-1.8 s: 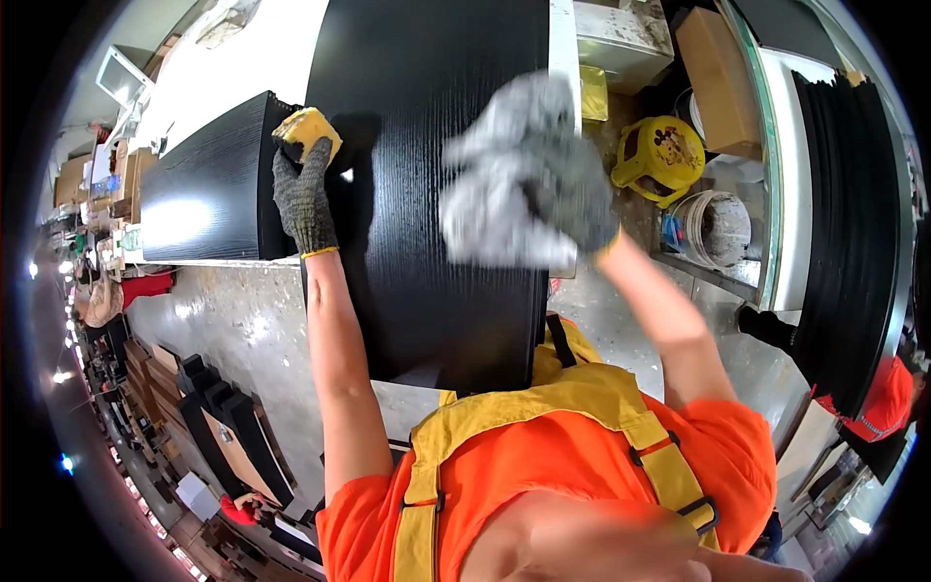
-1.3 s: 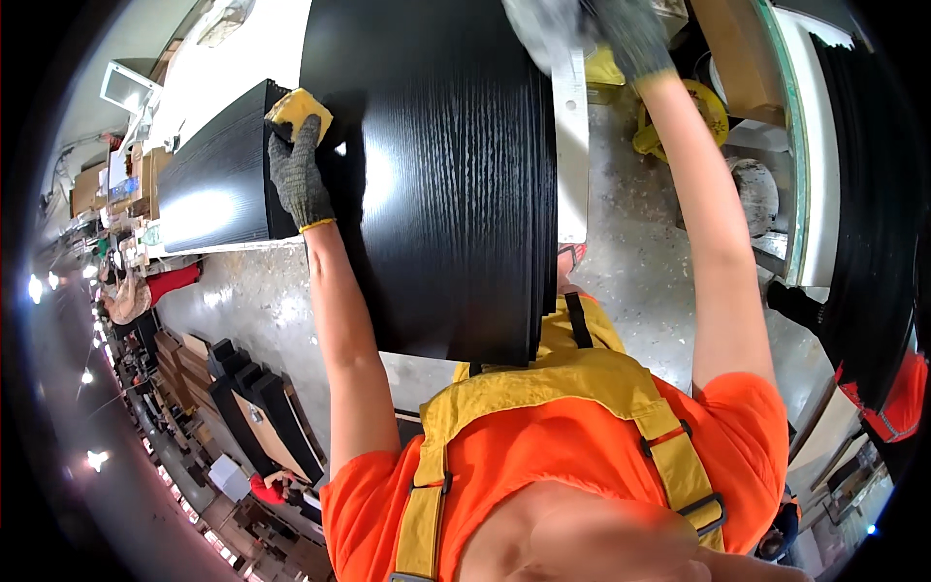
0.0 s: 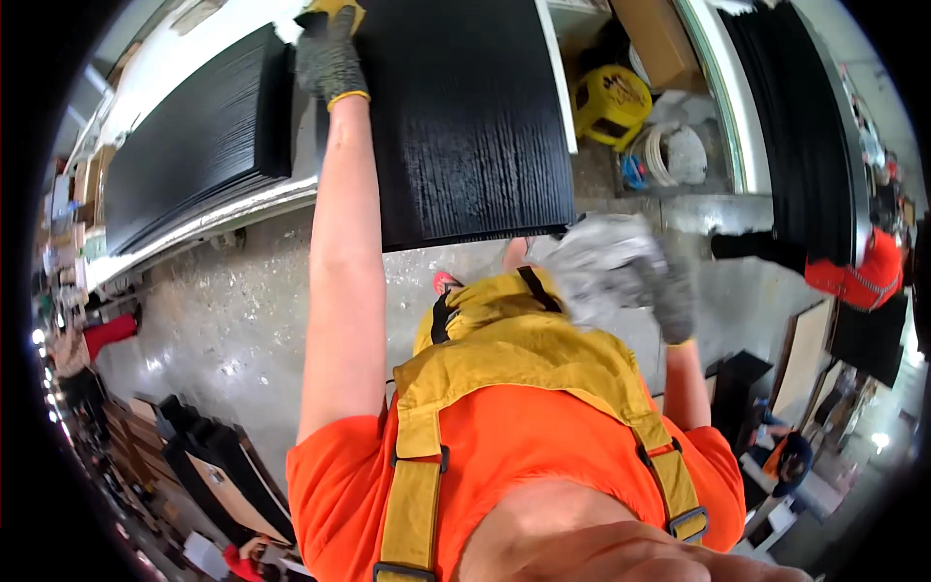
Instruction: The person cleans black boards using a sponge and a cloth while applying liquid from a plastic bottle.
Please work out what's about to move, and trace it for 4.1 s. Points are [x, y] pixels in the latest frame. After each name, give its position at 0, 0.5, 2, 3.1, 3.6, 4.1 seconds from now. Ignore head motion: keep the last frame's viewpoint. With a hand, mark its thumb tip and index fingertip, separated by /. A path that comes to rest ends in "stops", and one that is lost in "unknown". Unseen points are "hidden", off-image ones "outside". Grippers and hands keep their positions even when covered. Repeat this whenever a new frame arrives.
yellow sponge: [333, 13] [262, 316] [218, 335] [175, 319] [147, 309] [107, 269]
grey cloth: [599, 266] [462, 5] [188, 210] [138, 154] [106, 255] [113, 207]
left hand: [348, 12]/[313, 27] [269, 329]/[259, 319] [216, 337]/[220, 333] [172, 321]/[177, 319] [145, 310]/[149, 307] [105, 276]/[109, 267]
right hand: [626, 266]/[635, 241] [454, 13]/outside [186, 191]/[175, 181] [135, 152]/[137, 131] [105, 251]/[104, 250] [115, 208]/[112, 193]

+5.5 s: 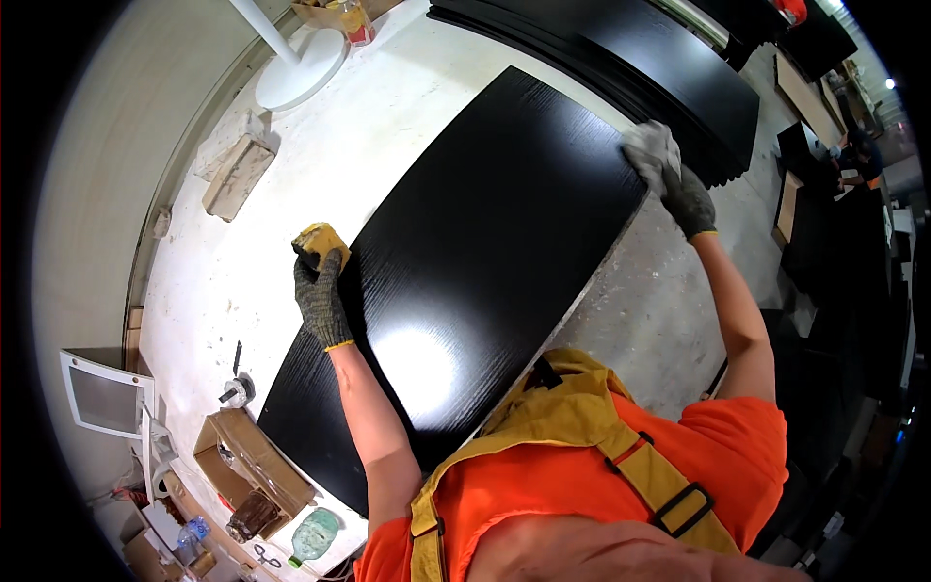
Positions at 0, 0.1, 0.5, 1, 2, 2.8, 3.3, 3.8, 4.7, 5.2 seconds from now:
grey cloth: [650, 153] [672, 177] [508, 96] [456, 197] [507, 97] [423, 269] [581, 129] [516, 345] [669, 100] [461, 362]
left hand: [331, 254]/[312, 249] [332, 255]/[313, 250] [338, 249]/[320, 248] [333, 257]/[314, 255] [343, 250]/[323, 247] [334, 257]/[318, 251] [326, 256]/[313, 247] [326, 242]/[311, 236] [333, 235]/[315, 225] [329, 234]/[310, 231]
right hand: [660, 173]/[666, 158] [678, 184]/[683, 170] [511, 108]/[520, 80] [466, 221]/[452, 184] [499, 108]/[496, 92] [416, 318]/[390, 291] [570, 136]/[577, 117] [469, 374]/[477, 367] [696, 85]/[681, 71] [438, 393]/[438, 369]

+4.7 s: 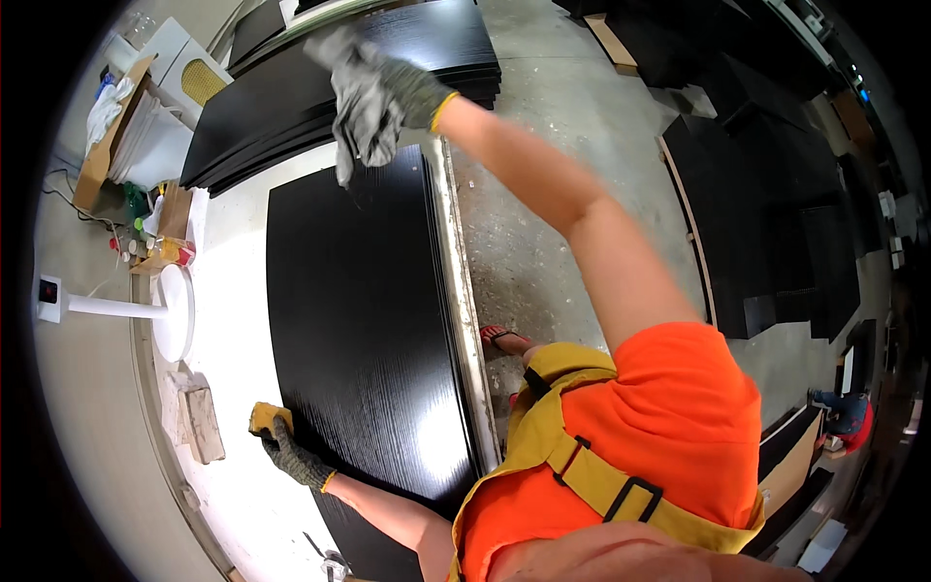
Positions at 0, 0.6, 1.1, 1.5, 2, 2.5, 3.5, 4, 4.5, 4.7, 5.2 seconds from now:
yellow sponge: [269, 419] [269, 423] [300, 503] [296, 497] [299, 502] [299, 506] [299, 508] [298, 506] [300, 506] [300, 508] [346, 503]
grey cloth: [361, 109] [413, 425] [381, 284] [462, 527] [466, 536] [441, 466] [439, 464] [441, 464] [439, 462] [440, 443] [606, 303]
left hand: [276, 418]/[267, 421] [274, 420]/[268, 428] [307, 504]/[297, 502] [306, 502]/[299, 501] [306, 503]/[296, 499] [304, 507]/[297, 506] [304, 509]/[295, 506] [302, 508]/[292, 505] [305, 507]/[296, 507] [304, 509]/[295, 508] [365, 501]/[343, 499]
right hand: [362, 77]/[348, 81] [419, 459]/[402, 444] [379, 300]/[395, 282] [472, 515]/[462, 512] [489, 556]/[478, 549] [453, 491]/[434, 479] [448, 486]/[427, 478] [449, 487]/[430, 478] [449, 485]/[426, 476] [448, 456]/[429, 446] [623, 269]/[591, 295]

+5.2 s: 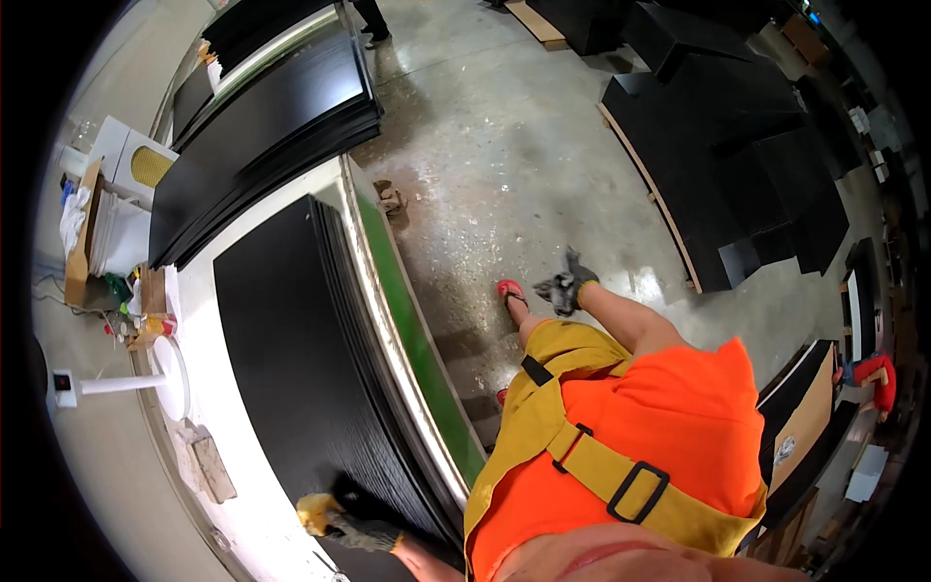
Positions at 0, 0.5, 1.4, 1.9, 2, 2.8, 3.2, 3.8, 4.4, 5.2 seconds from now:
yellow sponge: [319, 512] [463, 173] [536, 13] outside outside hidden hidden hidden hidden outside
grey cloth: [559, 288] [547, 199] [542, 20] outside outside hidden hidden hidden hidden outside
left hand: [333, 509]/[317, 509] [458, 179]/[456, 175] [531, 9]/[542, 18] outside outside unknown
right hand: [570, 250]/[543, 282] [559, 176]/[534, 186] [533, 14]/[549, 18] outside outside outside outside [573, 3]/[573, 3] [591, 43]/[592, 46] [586, 42]/[585, 43]

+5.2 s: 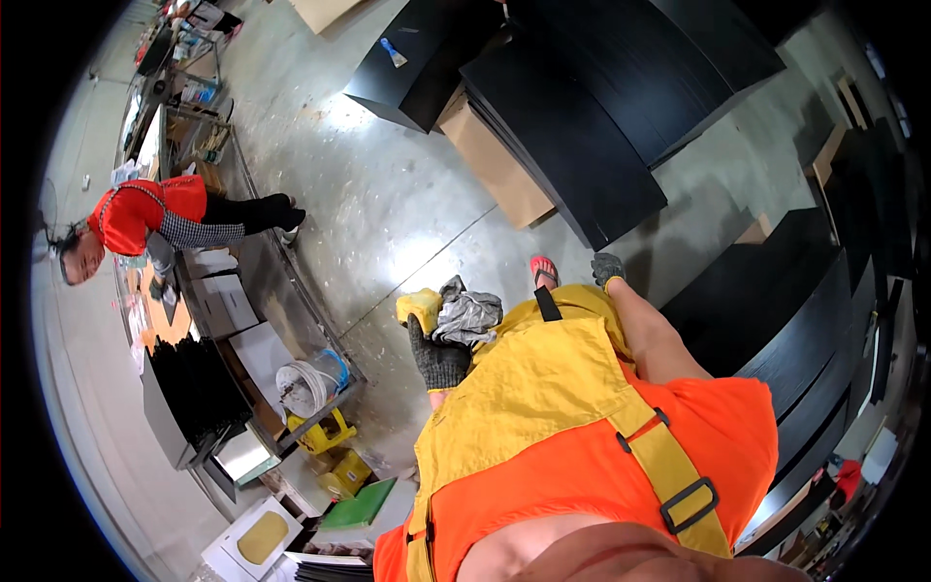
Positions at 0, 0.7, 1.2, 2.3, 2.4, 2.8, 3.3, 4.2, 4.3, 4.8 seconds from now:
yellow sponge: [419, 308] [415, 309] [398, 314] [336, 511] [334, 527] outside outside outside outside outside
grey cloth: [468, 314] [470, 315] [472, 326] [414, 460] [414, 464] [401, 489] [456, 540] outside outside outside
left hand: [407, 317]/[432, 295] [412, 321]/[432, 299] [419, 339]/[434, 317] [393, 487]/[396, 461] [403, 488]/[401, 471] [402, 510]/[394, 497] [475, 555]/[468, 549] outside outside outside
right hand: [588, 262]/[586, 254] [581, 268]/[580, 269] [583, 278]/[577, 272] [447, 359]/[447, 350] [447, 342]/[444, 335] [430, 307]/[427, 306] [418, 489]/[419, 484] outside outside outside

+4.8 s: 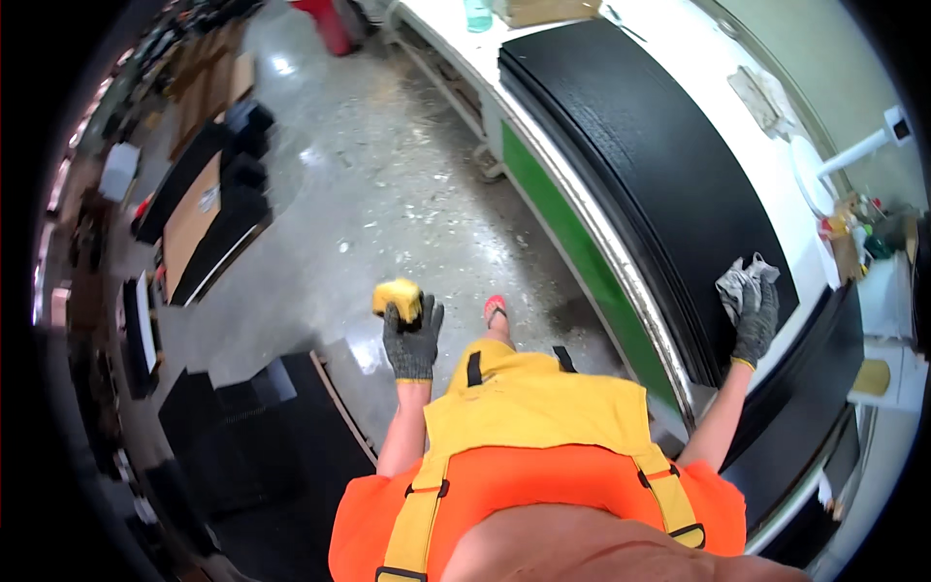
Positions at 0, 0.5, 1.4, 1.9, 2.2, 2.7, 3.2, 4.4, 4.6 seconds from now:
yellow sponge: [397, 298] [482, 134] [436, 76] [460, 29] [515, 20] [535, 25] stops
grey cloth: [743, 284] [736, 201] [549, 65] [624, 83] [622, 68] [623, 72] [608, 53] [590, 79] [580, 72]
green plastic bottle: [479, 13] [479, 13] [479, 13] [479, 13] [479, 13] [479, 13] [477, 4] [486, 44] [497, 42]
left hand: [388, 308]/[403, 293] [471, 158]/[483, 157] [432, 102]/[439, 103] [467, 58]/[463, 56] [528, 47]/[512, 36] [538, 47]/[514, 35] [501, 24]/[454, 12] [487, 62]/[495, 59] [495, 66]/[503, 61]
right hand: [748, 287]/[765, 278] [737, 195]/[749, 198] [563, 60]/[569, 51] [627, 89]/[640, 79] [623, 69]/[639, 64] [631, 73]/[649, 67] [625, 83]/[630, 46] [579, 84]/[583, 58] [571, 67]/[579, 47]

